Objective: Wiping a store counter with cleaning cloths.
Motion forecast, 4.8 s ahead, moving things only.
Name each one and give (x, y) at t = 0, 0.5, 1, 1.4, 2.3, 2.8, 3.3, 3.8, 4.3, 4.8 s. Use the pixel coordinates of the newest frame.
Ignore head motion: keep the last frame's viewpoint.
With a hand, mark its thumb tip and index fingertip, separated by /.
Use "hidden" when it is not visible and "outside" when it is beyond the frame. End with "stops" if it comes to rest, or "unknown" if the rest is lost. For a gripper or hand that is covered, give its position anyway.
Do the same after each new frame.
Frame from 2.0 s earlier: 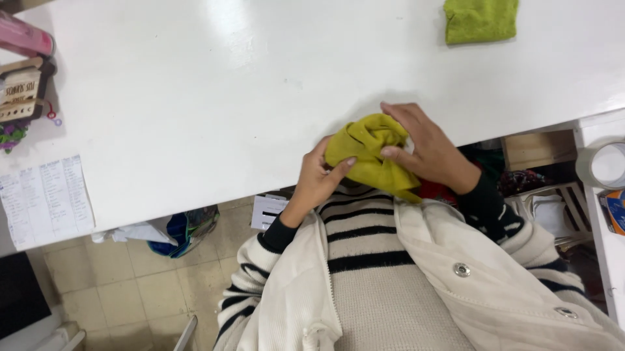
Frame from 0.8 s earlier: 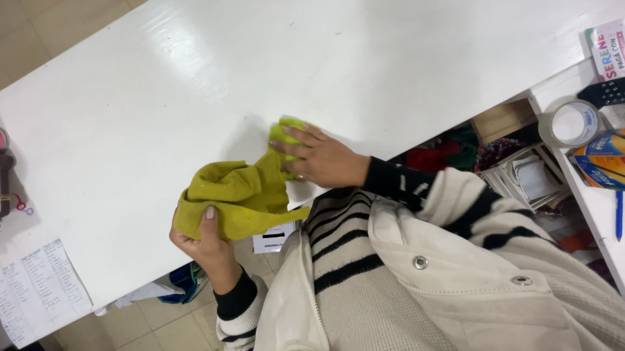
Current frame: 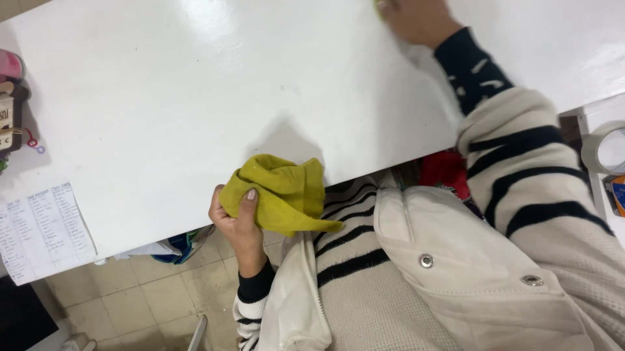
olive-yellow cleaning cloth: (276, 193) (262, 191) (280, 166) (283, 169) (259, 174) (257, 177) (256, 174) (254, 176) (251, 172) (248, 180)
folded lime-green cloth: (381, 6) (357, 173) (340, 99) hidden hidden (372, 122) (253, 33) (442, 4) (409, 118) (419, 124)
left hand: (249, 191)/(244, 198) (234, 186)/(228, 192) (325, 179)/(301, 147) (321, 182)/(301, 154) (294, 179)/(279, 163) (287, 180)/(275, 164) (287, 178)/(276, 162) (280, 174)/(271, 161) (279, 175)/(265, 158) (280, 187)/(268, 169)
right hand: (369, 25)/(365, 6) (371, 174)/(342, 154) (325, 127)/(317, 89) (282, 46)/(280, 26) unknown

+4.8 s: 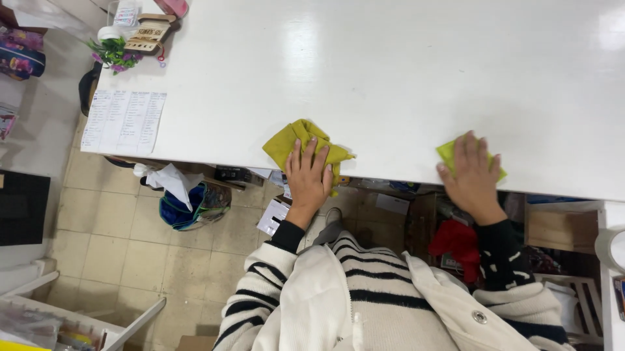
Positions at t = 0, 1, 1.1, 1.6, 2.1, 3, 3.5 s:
olive-yellow cleaning cloth: (305, 149) (295, 143) (295, 142) (292, 139) (331, 140) (358, 21) (365, 61)
folded lime-green cloth: (470, 161) (352, 4) (355, 9) (370, 38) (396, 141) (401, 32) (407, 79)
left hand: (328, 166)/(325, 146) (315, 158)/(314, 143) (314, 157)/(314, 141) (315, 154)/(308, 130) (352, 162)/(345, 127) (363, 37)/(380, 16) (365, 75)/(387, 55)
right hand: (440, 162)/(459, 137) (345, 8)/(356, 9) (343, 6)/(354, 9) (346, 54)/(356, 24) (364, 173)/(371, 131) (363, 47)/(386, 14) (392, 90)/(388, 62)

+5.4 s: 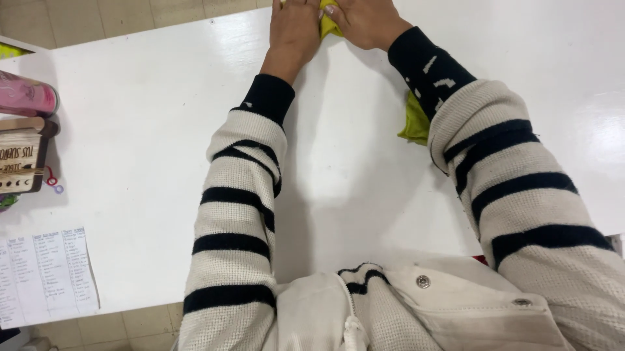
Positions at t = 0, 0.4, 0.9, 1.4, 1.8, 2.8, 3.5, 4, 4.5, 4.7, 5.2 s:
olive-yellow cleaning cloth: (325, 12) (326, 19) (336, 146) (347, 215) (338, 197) (315, 24) (322, 107) (341, 206) (341, 165) (328, 63) (321, 51)
left hand: (321, 14)/(318, 0) (317, 30)/outside (322, 162)/(323, 137) (339, 218)/(329, 220) (326, 210)/(326, 184) (307, 24)/(301, 21) (307, 116)/(316, 94) (331, 219)/(334, 199) (320, 208)/(318, 192) (328, 204)/(325, 185) (323, 207)/(319, 195)
right hand: (327, 12)/(335, 10) (331, 29)/outside (339, 178)/(332, 141) (373, 239)/(345, 200) (350, 210)/(340, 178) (318, 16)/(326, 17) (334, 113)/(326, 87) (353, 234)/(348, 198) (337, 173)/(323, 156) (321, 60)/(306, 47) (312, 81)/(304, 47)

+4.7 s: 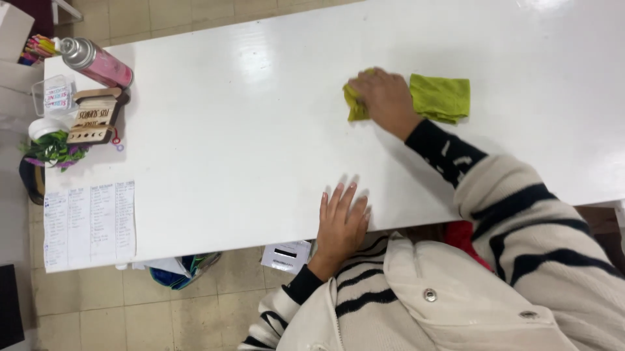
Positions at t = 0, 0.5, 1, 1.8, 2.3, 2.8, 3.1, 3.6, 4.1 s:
olive-yellow cleaning cloth: (369, 97) (363, 87) (346, 61) (327, 114) (323, 201) (362, 101) (379, 134) (373, 179) (359, 175)
left hand: (365, 217)/(363, 199) (359, 220)/(356, 209) (369, 215)/(364, 203) (380, 230)/(370, 209) (388, 238)/(375, 214) (386, 233)/(363, 206) (386, 231)/(368, 204) (390, 247)/(368, 211) (384, 243)/(361, 213)
right hand: (363, 94)/(352, 83) (354, 110)/(349, 83) (342, 69)/(338, 53) (333, 124)/(313, 107) (321, 206)/(305, 197) (363, 117)/(356, 95) (381, 140)/(370, 118) (371, 190)/(356, 182) (389, 181)/(378, 153)

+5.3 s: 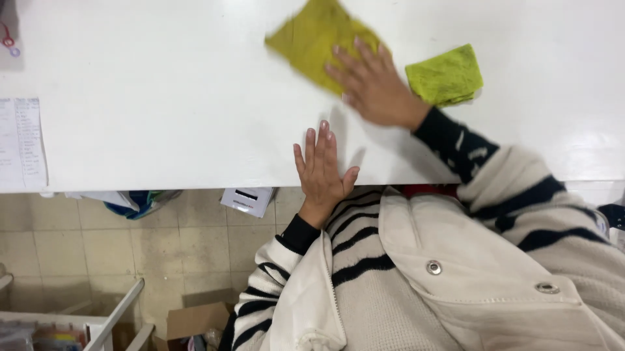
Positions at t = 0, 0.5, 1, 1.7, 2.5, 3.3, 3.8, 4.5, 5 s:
olive-yellow cleaning cloth: (326, 45) (381, 178) (340, 167) (316, 173) (292, 179) (279, 84) (274, 6) (234, 125) (236, 123)
left hand: (353, 163)/(332, 132) (371, 206)/(370, 172) (325, 191)/(324, 169) (283, 174)/(256, 144) (257, 199)/(229, 149) (248, 174)/(228, 147) (253, 179)/(223, 146) (211, 184)/(184, 147) (232, 175)/(216, 148)
right hand: (345, 92)/(330, 60) (406, 213)/(376, 187) (345, 188)/(316, 165) outside (309, 208)/(269, 195) (248, 106)/(240, 77) outside/(254, 2) (217, 167)/(203, 138) (219, 169)/(207, 129)

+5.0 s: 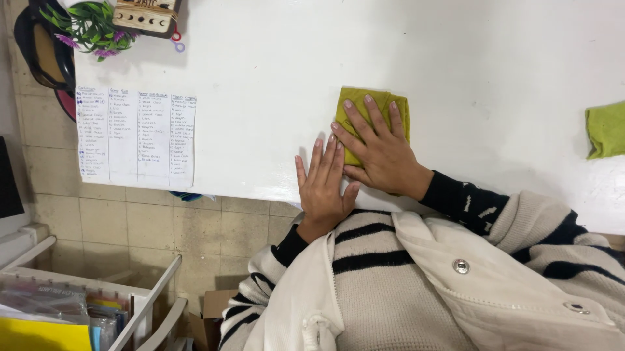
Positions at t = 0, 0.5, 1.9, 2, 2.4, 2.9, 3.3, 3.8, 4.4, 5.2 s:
olive-yellow cleaning cloth: (372, 127) (366, 140) (490, 12) outside (440, 99) outside outside outside (545, 191) (537, 186)
left hand: (359, 178)/(340, 147) (357, 181)/(342, 146) (356, 173)/(332, 134) (355, 174)/(332, 134) (356, 171)/(334, 133) (359, 169)/(340, 137) (369, 164)/(348, 131) (366, 153)/(350, 125) (545, 217)/(536, 160) (522, 204)/(504, 176)
right hand: (339, 168)/(335, 126) (342, 180)/(334, 143) outside outside (413, 122)/(408, 83) outside outside outside (514, 226)/(515, 191) (503, 211)/(523, 172)

